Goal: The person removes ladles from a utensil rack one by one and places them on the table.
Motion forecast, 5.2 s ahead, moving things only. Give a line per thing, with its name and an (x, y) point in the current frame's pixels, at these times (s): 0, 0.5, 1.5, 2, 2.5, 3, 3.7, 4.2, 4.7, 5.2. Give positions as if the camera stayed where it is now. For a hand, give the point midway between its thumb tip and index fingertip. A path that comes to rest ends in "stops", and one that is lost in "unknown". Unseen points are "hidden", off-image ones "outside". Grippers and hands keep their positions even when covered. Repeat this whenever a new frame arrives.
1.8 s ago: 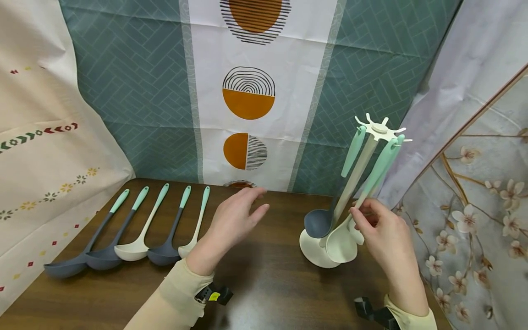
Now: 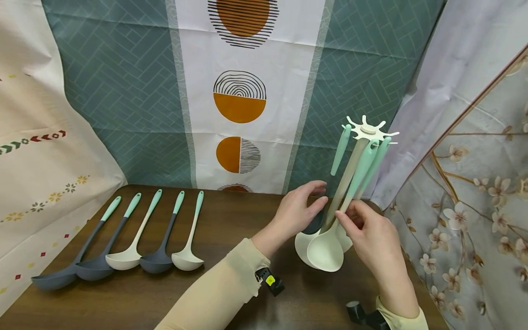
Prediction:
dark gray ladle with mint handle: (330, 182) (330, 183) (326, 183) (323, 181) (315, 180) (301, 181) (276, 191) (259, 200) (252, 204) (243, 207)
left hand: (324, 192) (326, 196) (321, 196) (318, 195) (312, 194) (298, 196) (275, 203) (258, 210) (250, 214) (241, 216)

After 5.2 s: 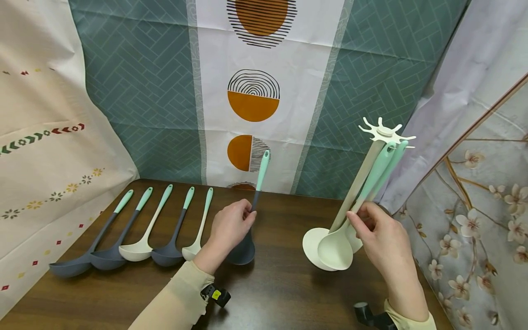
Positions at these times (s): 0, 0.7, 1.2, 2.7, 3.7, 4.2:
dark gray ladle with mint handle: (254, 205) (242, 211) (238, 214) (227, 224) (222, 229) (224, 231)
left hand: (251, 214) (238, 220) (235, 223) (225, 232) (225, 232) (224, 218)

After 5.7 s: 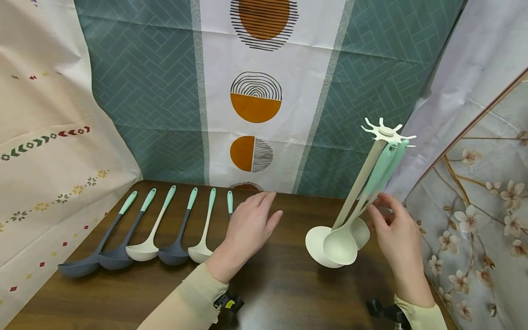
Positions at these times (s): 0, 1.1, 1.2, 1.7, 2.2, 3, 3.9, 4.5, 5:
white ladle with mint handle: (360, 205) (360, 205) (360, 205) (360, 205) (360, 205) (346, 203) (345, 204) (340, 201) (327, 200)
white ladle with mint handle: (372, 197) (369, 200) (370, 200) (369, 202) (364, 205) stops
left hand: (275, 203) (307, 208) (308, 208) (316, 210) (326, 210) (333, 213) (330, 214) (326, 213) (315, 215)
right hand: (371, 198) (359, 209) (358, 210) (357, 213) (354, 215) stops

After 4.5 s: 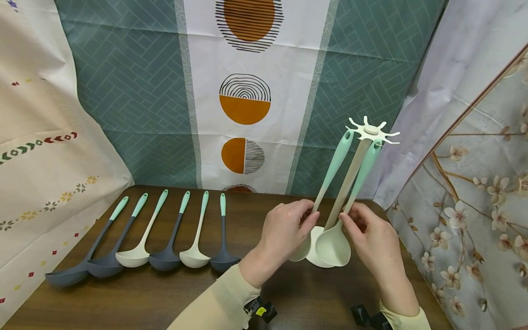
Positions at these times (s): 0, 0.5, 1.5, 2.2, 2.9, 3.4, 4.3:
white ladle with mint handle: (318, 200) (306, 200) (285, 202) (269, 208) (263, 212) (259, 216) (252, 220)
left hand: (315, 213) (305, 215) (284, 215) (268, 219) (262, 222) (258, 225) (251, 229)

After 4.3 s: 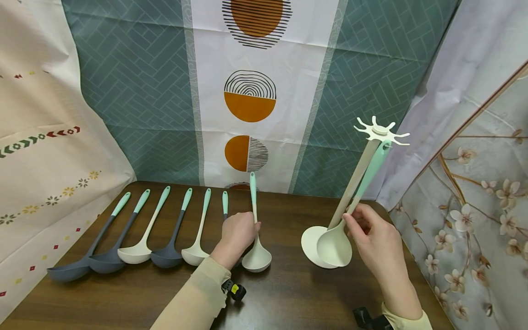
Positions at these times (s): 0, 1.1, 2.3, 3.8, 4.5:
white ladle with mint handle: (255, 219) (250, 227) (248, 230) stops
left hand: (254, 228) (249, 235) (248, 235) (253, 219) (247, 219)

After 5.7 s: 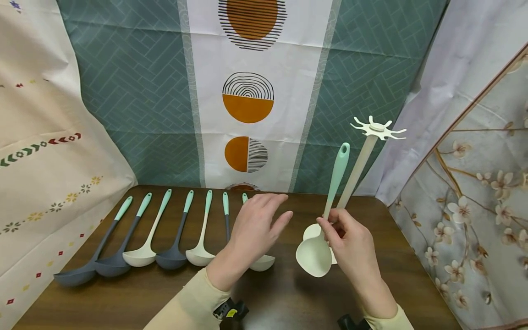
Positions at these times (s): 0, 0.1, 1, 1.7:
white ladle with mint handle: (328, 210) (323, 211) (286, 217) (284, 220)
left hand: (286, 206) (283, 206) (247, 214) (240, 218)
right hand: (320, 224) (316, 225) (281, 221) (279, 221)

